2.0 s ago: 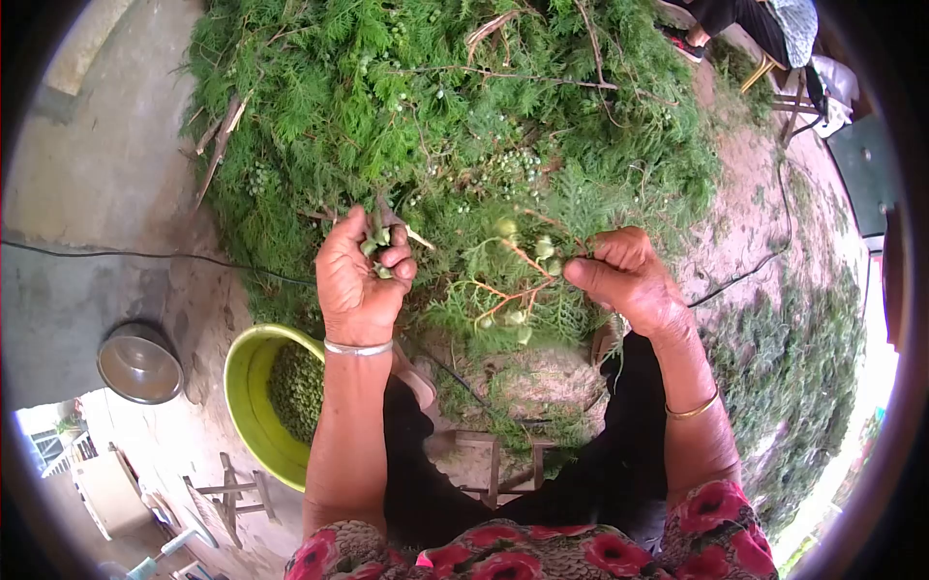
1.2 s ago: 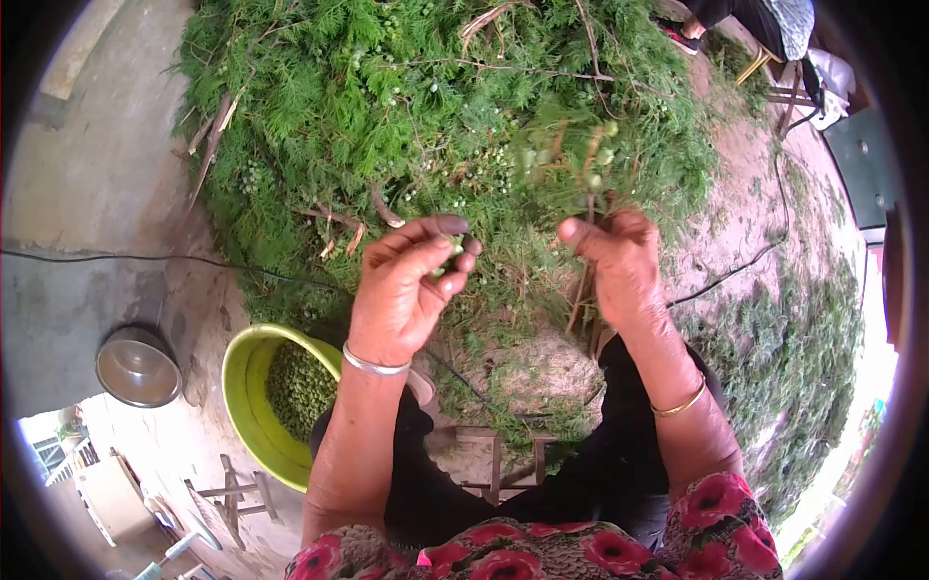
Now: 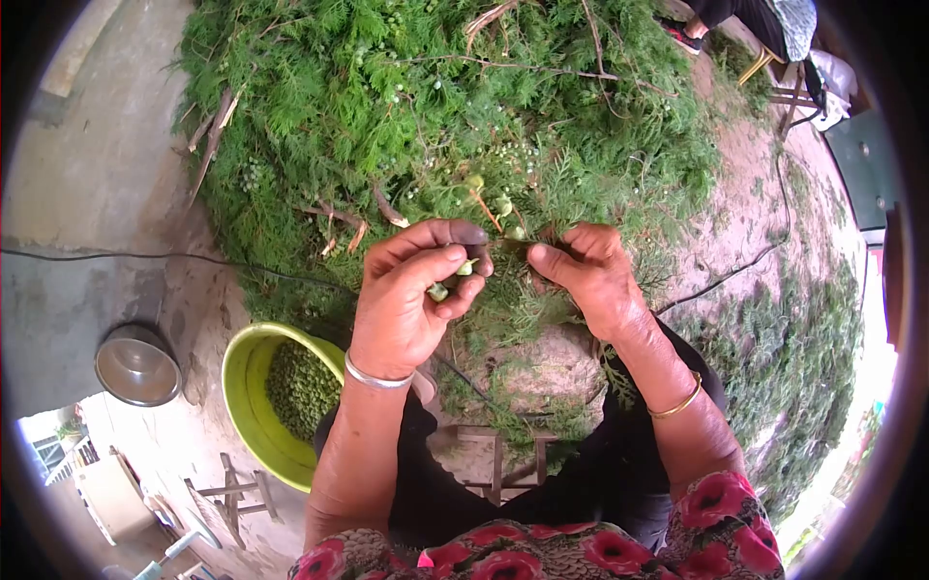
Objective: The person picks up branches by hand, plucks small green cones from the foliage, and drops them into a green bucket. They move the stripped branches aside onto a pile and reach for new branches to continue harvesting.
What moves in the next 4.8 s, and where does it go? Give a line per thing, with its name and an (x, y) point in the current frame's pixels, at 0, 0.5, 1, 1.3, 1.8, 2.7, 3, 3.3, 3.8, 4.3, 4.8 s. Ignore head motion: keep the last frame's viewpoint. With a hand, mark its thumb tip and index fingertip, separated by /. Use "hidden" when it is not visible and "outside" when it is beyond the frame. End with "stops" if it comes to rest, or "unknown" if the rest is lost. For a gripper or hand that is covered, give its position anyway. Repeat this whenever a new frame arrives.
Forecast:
cypress sprig with orange stems: (501, 229) (495, 275) (507, 268) (512, 265) (523, 209) (524, 241) (512, 255) (513, 249) (510, 280) (520, 291) (526, 274)
handful of green cones: (451, 278) (437, 274) (424, 270) hidden hidden (482, 261) (462, 274) (428, 281) (441, 279) (455, 278) (409, 277)
left hand: (450, 240)/(469, 239) (461, 247)/(458, 244) (424, 228)/(431, 233) (494, 253)/(480, 246) (488, 229)/(492, 235) (518, 251)/(511, 223) (467, 235)/(475, 229) (442, 234)/(449, 231) (431, 250)/(437, 231) (495, 297)/(497, 270) (408, 246)/(434, 237)
right hand: (530, 256)/(544, 275) (522, 281)/(559, 289) (538, 265)/(557, 273) (529, 276)/(558, 287) (516, 271)/(541, 265) (539, 281)/(548, 269) (537, 276)/(541, 266) (541, 268)/(550, 257) (544, 271)/(570, 273) (546, 271)/(574, 279) (572, 245)/(601, 276)

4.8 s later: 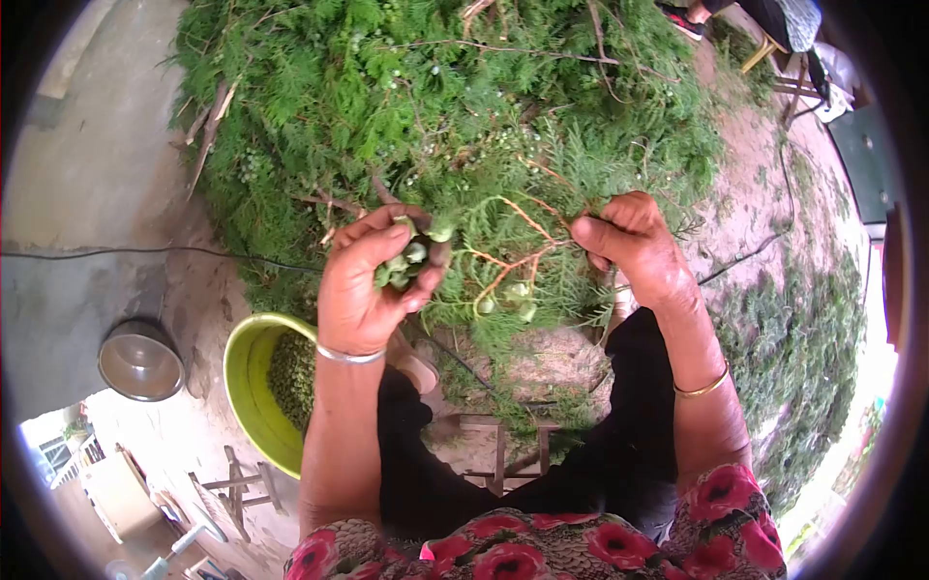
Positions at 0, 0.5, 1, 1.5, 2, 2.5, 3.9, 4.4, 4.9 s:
cypress sprig with orange stems: (525, 258) (498, 250) (526, 197) (487, 248) (479, 257) (539, 167) (551, 168) (526, 208) (549, 184)
left hand: (402, 230)/(429, 219) (432, 225)/(440, 223) (260, 393)/(239, 381) (461, 270)/(455, 231) (467, 251)/(485, 233) (330, 203)/(361, 201) (430, 219)/(434, 210) (493, 245)/(490, 229) (453, 221)/(474, 214)
right hand: (573, 227)/(604, 260) (557, 212)/(580, 253) (591, 178)/(611, 220) (551, 202)/(588, 242) (526, 222)/(561, 259) (601, 165)/(625, 209) (597, 167)/(607, 208) (557, 197)/(585, 238) (573, 182)/(592, 219)

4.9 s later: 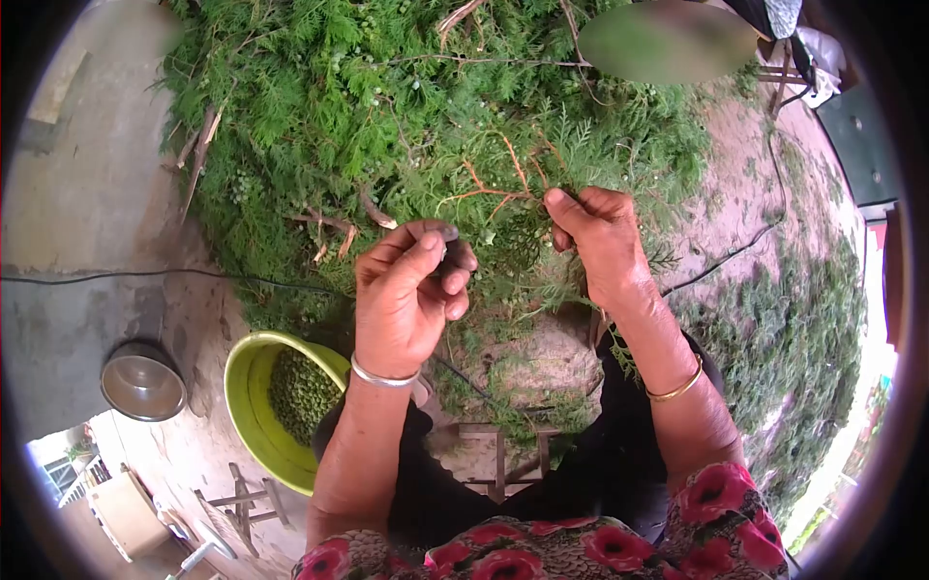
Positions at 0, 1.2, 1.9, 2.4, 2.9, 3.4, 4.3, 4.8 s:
cypress sprig with orange stems: (523, 196) (634, 169) (634, 181) (620, 185) (487, 206) (579, 196) (575, 203) (555, 211)
left hand: (426, 240)/(447, 231) (388, 230)/(405, 230) (472, 265)/(470, 226) (450, 238)/(453, 242) (443, 237)/(439, 224) (351, 214)/(365, 210) (359, 238)/(369, 227) (449, 270)/(452, 250)
right hand: (546, 192)/(568, 228) (619, 178)/(615, 200) (617, 181)/(621, 214) (604, 184)/(605, 220) (520, 235)/(509, 225) (535, 246)/(548, 251) (527, 265)/(545, 264) (523, 266)/(544, 273)

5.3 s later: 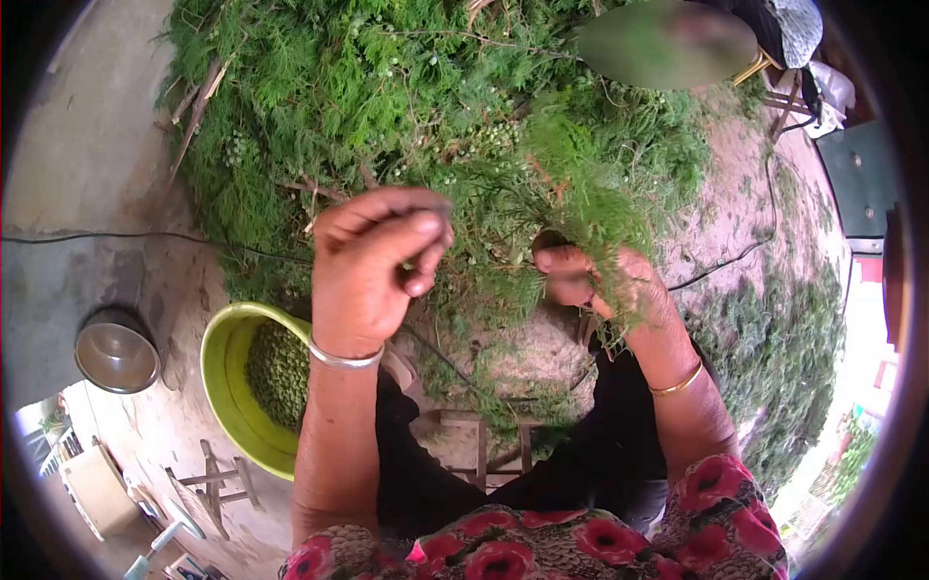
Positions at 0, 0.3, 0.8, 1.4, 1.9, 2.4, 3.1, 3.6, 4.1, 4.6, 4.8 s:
cypress sprig with orange stems: (573, 203) (565, 226) (656, 172) (669, 180) (459, 169) hidden hidden hidden hidden hidden hidden
cypress branch with green cones: hidden hidden hidden hidden hidden hidden (518, 222) (515, 237) (594, 159) (552, 193) (537, 210)
left hand: (422, 220)/(438, 202) (513, 285)/(511, 271) (229, 350)/(223, 343) (601, 313)/(595, 298) (452, 197)/(448, 197) (680, 232)/(670, 208) (514, 233)/(524, 200) (493, 236)/(488, 222) (544, 243)/(542, 203) (543, 261)/(539, 236) (496, 235)/(493, 219)
right hand: (545, 249)/(552, 248) (554, 263)/(552, 264) (647, 159)/(634, 203) (653, 171)/(610, 188) (657, 239)/(662, 229) (615, 286)/(620, 269) (581, 334)/(578, 309) (587, 330)/(590, 309) (595, 196)/(602, 199) (567, 202)/(561, 202) (565, 214)/(562, 212)

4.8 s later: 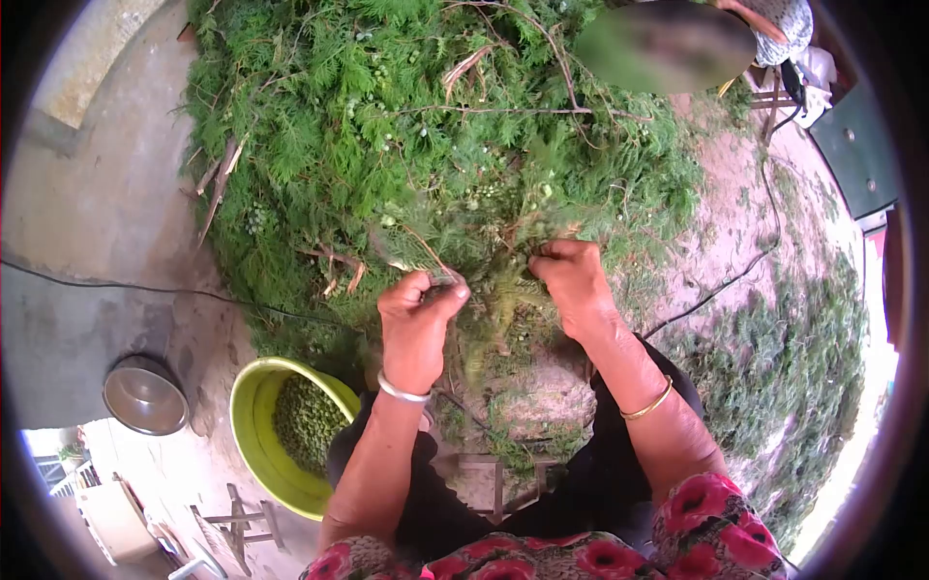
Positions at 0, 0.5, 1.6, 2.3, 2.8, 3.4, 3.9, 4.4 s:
cypress branch with green cones: (501, 268) (457, 247) (478, 285) (545, 261) (523, 241) (472, 301) (479, 298) (470, 288)
leafy cypress sprig: hidden hidden (442, 253) (354, 262) hidden hidden hidden hidden
left hand: (464, 294)/(460, 281) (471, 297)/(470, 288) (404, 258)/(441, 254) (340, 262)/(348, 247) (402, 250)/(456, 248) (444, 279)/(442, 264) (474, 294)/(448, 269) (370, 263)/(391, 256)
right hand: (533, 267)/(532, 265) (498, 269)/(527, 280) (503, 306)/(484, 285) (573, 270)/(572, 261) (529, 276)/(528, 258) (481, 320)/(501, 306) (490, 291)/(498, 294) (490, 290)/(504, 294)

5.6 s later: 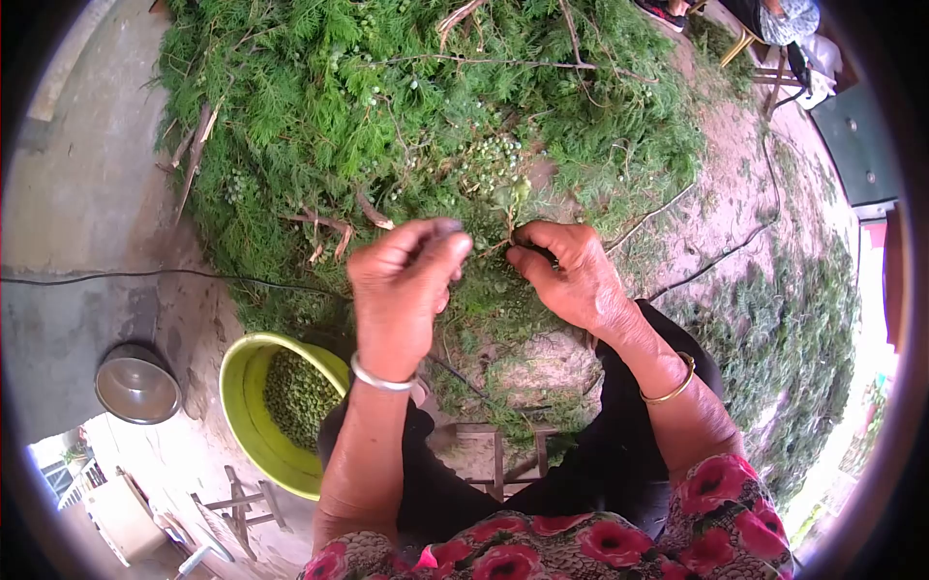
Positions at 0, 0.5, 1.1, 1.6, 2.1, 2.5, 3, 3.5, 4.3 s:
cypress branch with green cones: (501, 254) (504, 274) (502, 274) (526, 275) (528, 279) (520, 272) (536, 263) (517, 251) (523, 261)
left hand: (460, 243)/(458, 231) (428, 240)/(446, 242) (505, 270)/(478, 237) (500, 288)/(500, 274) (512, 268)/(501, 279) (474, 251)/(491, 263) (440, 249)/(440, 243) (484, 243)/(492, 254) (518, 276)/(514, 266)
right hand: (517, 252)/(535, 254) (519, 228)/(528, 257) (513, 234)/(525, 264) (520, 242)/(507, 259) (518, 237)/(514, 263) (521, 234)/(517, 262) (548, 207)/(546, 226) (509, 258)/(505, 242) (516, 245)/(521, 254)

